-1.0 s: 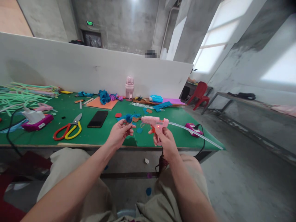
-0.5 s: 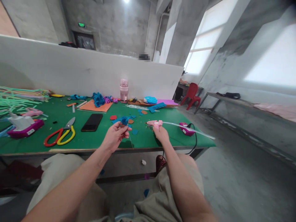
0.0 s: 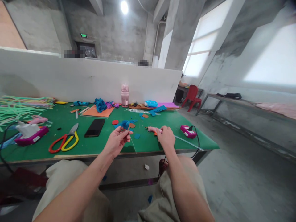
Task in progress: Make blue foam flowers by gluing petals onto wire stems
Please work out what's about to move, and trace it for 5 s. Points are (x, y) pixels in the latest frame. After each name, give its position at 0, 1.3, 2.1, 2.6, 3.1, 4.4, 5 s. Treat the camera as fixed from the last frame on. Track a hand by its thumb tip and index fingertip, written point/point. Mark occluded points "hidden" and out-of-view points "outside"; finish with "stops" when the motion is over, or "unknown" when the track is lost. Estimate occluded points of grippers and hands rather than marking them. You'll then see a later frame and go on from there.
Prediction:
blue foam flower on wire stem: (125, 125) (130, 126) (129, 126) (129, 126) (129, 126) (137, 130) (133, 128)
left hand: (130, 131)/(128, 129) (134, 132)/(133, 129) (133, 132)/(130, 130) (133, 132)/(129, 133) (134, 133)/(131, 133) (138, 136)/(135, 137) (137, 135)/(133, 136)
right hand: (156, 128)/(158, 130) (136, 132)/(133, 125) (132, 137)/(129, 127) (140, 131)/(135, 127) (139, 131)/(138, 132) (135, 133)/(136, 135) (141, 131)/(139, 133)

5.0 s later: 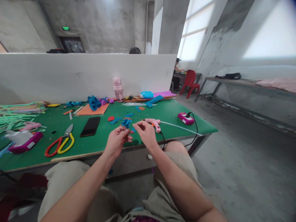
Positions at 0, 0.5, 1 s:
blue foam flower on wire stem: (126, 123) (131, 123) (134, 127)
right hand: (135, 124)/(133, 127) (131, 128)/(129, 127) (135, 131)/(132, 129)

